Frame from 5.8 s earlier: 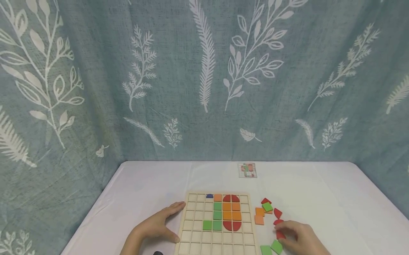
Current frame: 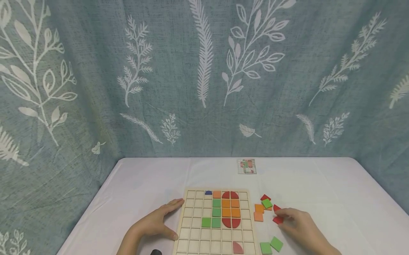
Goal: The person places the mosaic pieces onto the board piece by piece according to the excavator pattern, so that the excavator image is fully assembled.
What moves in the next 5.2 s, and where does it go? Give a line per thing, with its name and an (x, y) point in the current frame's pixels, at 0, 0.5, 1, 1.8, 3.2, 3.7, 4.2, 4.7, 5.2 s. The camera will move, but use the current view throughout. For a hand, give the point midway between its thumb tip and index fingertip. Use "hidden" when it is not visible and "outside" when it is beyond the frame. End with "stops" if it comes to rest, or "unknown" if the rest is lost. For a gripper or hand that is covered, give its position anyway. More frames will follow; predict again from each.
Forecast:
red quarter-circle tile: (278, 220) (279, 222) (280, 225) (282, 220) (241, 254) outside outside stops
right hand: (266, 217) (265, 220) (264, 222) (266, 218) (222, 253) outside outside outside outside

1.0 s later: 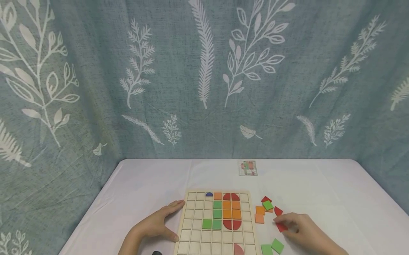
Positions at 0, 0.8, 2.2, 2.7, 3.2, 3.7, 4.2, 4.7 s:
red quarter-circle tile: (281, 227) (283, 222) outside outside outside outside outside outside
right hand: (266, 224) (267, 220) outside outside outside outside outside (226, 250)

